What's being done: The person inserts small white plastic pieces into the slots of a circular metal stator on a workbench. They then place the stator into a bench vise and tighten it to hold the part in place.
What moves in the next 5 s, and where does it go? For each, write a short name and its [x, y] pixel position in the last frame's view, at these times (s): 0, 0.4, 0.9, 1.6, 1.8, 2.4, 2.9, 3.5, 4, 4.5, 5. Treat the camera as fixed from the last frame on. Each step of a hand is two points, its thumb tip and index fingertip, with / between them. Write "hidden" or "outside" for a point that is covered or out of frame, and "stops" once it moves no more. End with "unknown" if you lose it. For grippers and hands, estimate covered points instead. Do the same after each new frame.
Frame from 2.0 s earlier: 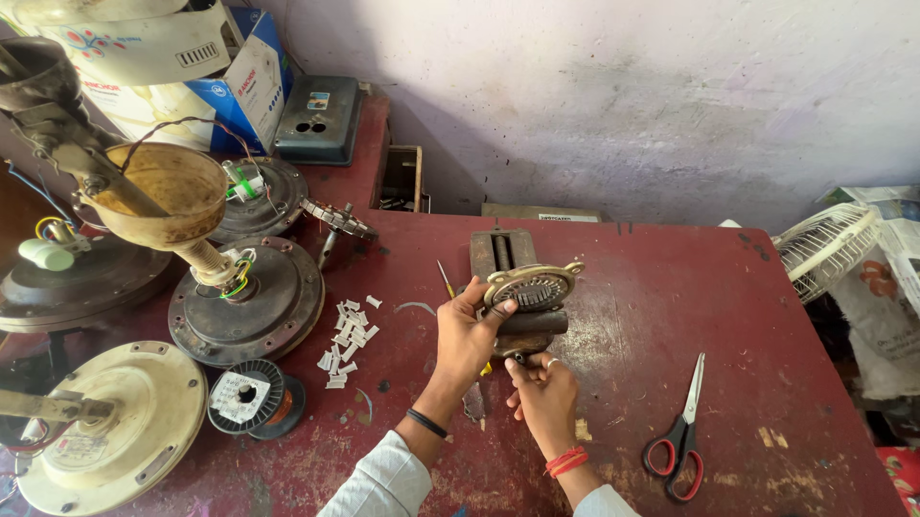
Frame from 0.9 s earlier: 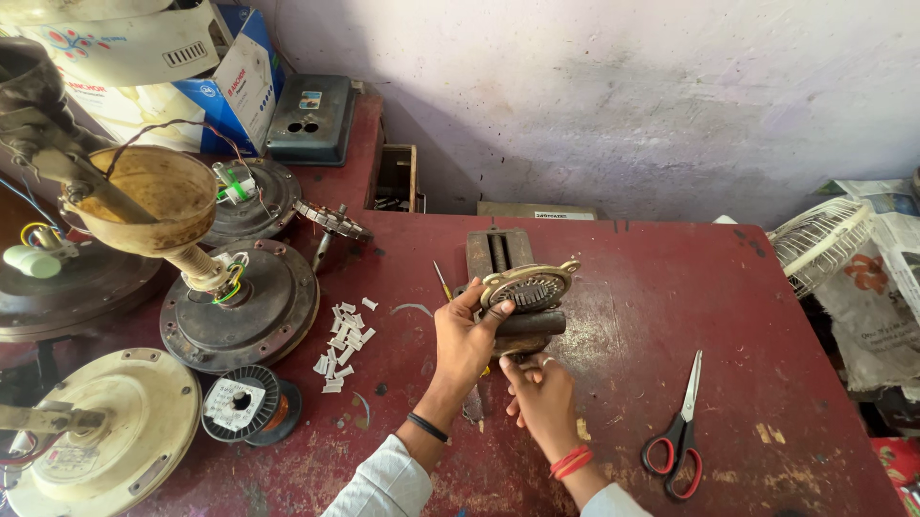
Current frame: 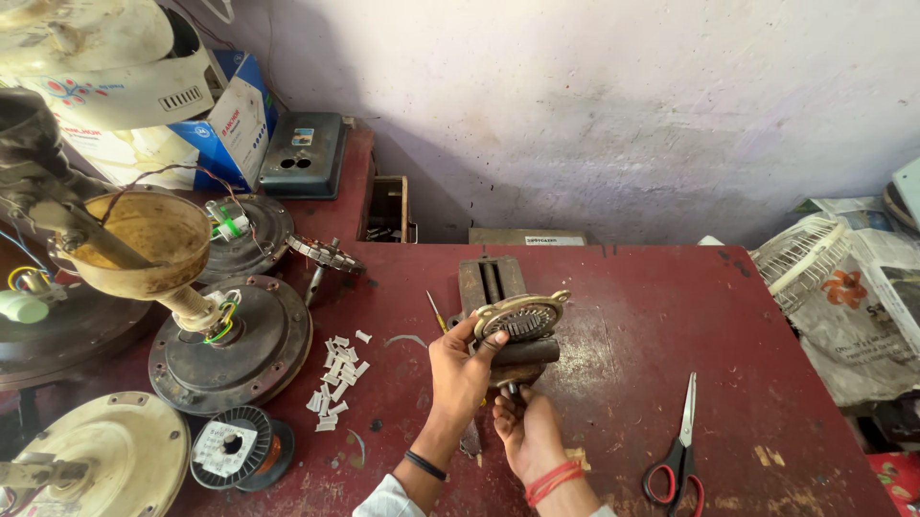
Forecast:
right hand: [522, 394]/[511, 394] [520, 393]/[507, 397] [519, 392]/[507, 397] [518, 391]/[511, 392] [513, 388]/[502, 389] [517, 391]/[506, 396] [514, 391]/[504, 397] [519, 390]/[511, 394] [509, 388]/[499, 401] [485, 408]/[482, 422] [467, 421]/[482, 410]

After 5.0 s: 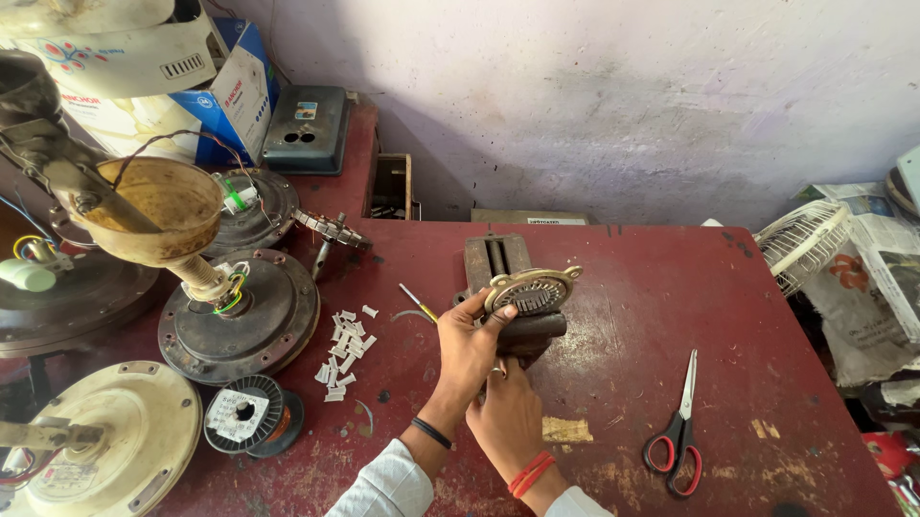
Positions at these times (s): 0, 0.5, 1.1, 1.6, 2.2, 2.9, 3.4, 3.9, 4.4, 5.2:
yellow screwdriver: [430, 313] [430, 313] [430, 313] [430, 313] [430, 313] [474, 412] [565, 456] [528, 437] [475, 419] [420, 399]
left hand: [513, 309]/[510, 287] [516, 307]/[514, 288] [564, 278]/[537, 291] [566, 258]/[542, 282] [565, 258]/[543, 280] [574, 251]/[554, 277] stops
right hand: [474, 393]/[489, 383] [541, 294]/[553, 271] [546, 298]/[558, 275] [453, 422]/[467, 382] [432, 404]/[435, 368] [449, 446]/[454, 395] [537, 442]/[544, 427] [500, 438]/[507, 417] [463, 423]/[463, 393] [434, 399]/[430, 389]

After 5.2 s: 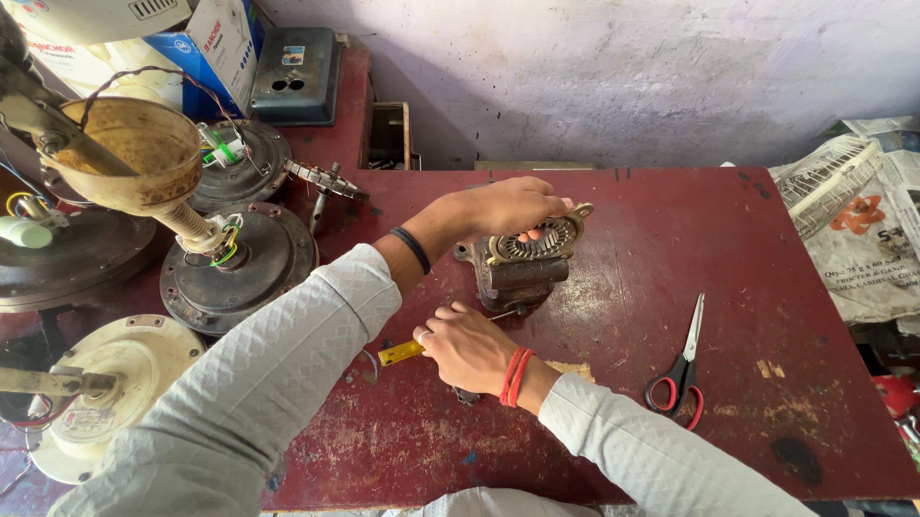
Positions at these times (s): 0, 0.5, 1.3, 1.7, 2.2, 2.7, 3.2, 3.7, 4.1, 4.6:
yellow screwdriver: [414, 348] [585, 280] [590, 296] [581, 329] stops
right hand: [431, 349]/[427, 341] [565, 276]/[573, 275] [584, 304]/[600, 293] [512, 306]/[521, 311] [516, 308]/[526, 315] [519, 299]/[515, 313] [518, 307]/[513, 308] [526, 305]/[520, 311] [522, 307]/[511, 316] [525, 311]/[530, 327]

